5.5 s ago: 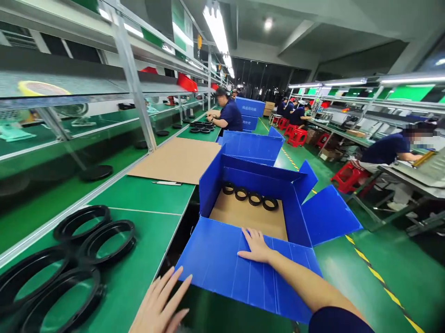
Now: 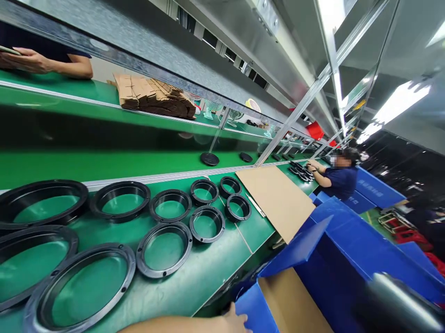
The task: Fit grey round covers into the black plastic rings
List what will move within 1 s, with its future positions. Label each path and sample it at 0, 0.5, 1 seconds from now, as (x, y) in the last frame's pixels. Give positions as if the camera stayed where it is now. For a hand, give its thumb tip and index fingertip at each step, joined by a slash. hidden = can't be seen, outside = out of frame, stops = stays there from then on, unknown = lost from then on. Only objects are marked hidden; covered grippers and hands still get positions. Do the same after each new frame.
pair of black plastic rings: hidden (222, 259) (224, 240)

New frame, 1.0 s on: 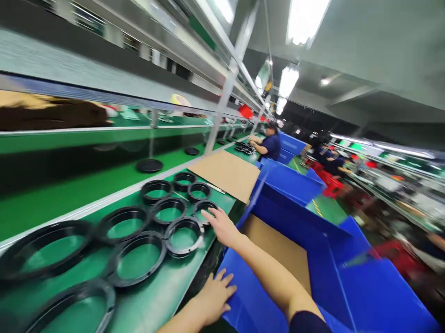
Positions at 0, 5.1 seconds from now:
right hand: (218, 229)/(202, 215) (27, 174)/(45, 178)

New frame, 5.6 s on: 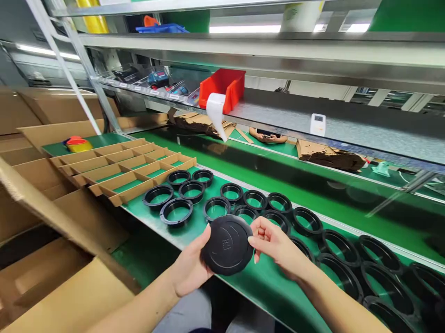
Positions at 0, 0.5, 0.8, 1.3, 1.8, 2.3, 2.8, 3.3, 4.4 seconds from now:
grey round vent cover: (228, 245) (149, 315) (173, 286) (195, 252) (197, 251) (191, 238) (178, 244) (176, 248) (181, 226)
black plastic ring: (176, 212) (176, 212) (176, 212) (176, 212) (176, 212) (176, 212) (176, 212) (176, 212) (174, 224)
left hand: (208, 224)/(229, 232) (119, 295)/(161, 278) (154, 262)/(185, 264) (181, 262)/(199, 235) (193, 261)/(208, 235) (175, 234)/(194, 226) (153, 228)/(189, 230) (154, 229)/(188, 230) (166, 247)/(171, 232)
right hand: (249, 241)/(254, 240) (179, 294)/(191, 290) (197, 255)/(201, 267) (212, 248)/(215, 247) (195, 249)/(204, 226) (207, 223)/(205, 229) (191, 243)/(186, 232) (203, 229)/(188, 229) (177, 241)/(183, 206)

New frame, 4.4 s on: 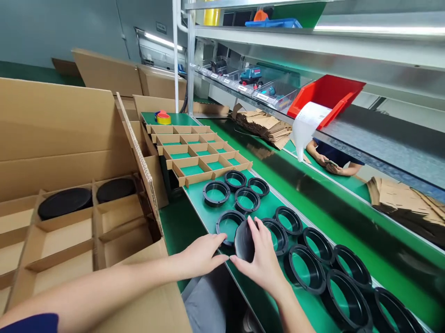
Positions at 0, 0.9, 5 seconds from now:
grey round vent cover: (244, 241) (222, 237) hidden
black plastic ring: (230, 228) (220, 240) hidden
left hand: (225, 257)/(228, 238) (207, 241)/(208, 227) unknown
right hand: (237, 256)/(249, 219) (213, 249)/(225, 215) unknown

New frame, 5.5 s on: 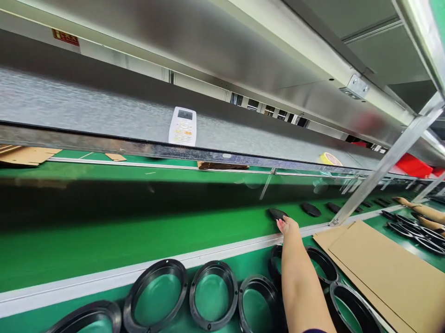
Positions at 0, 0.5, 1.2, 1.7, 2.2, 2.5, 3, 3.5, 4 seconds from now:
grey round vent cover: (277, 215) (173, 247) hidden hidden hidden hidden hidden hidden hidden
right hand: (285, 209)/(283, 211) (204, 241)/(212, 243) unknown

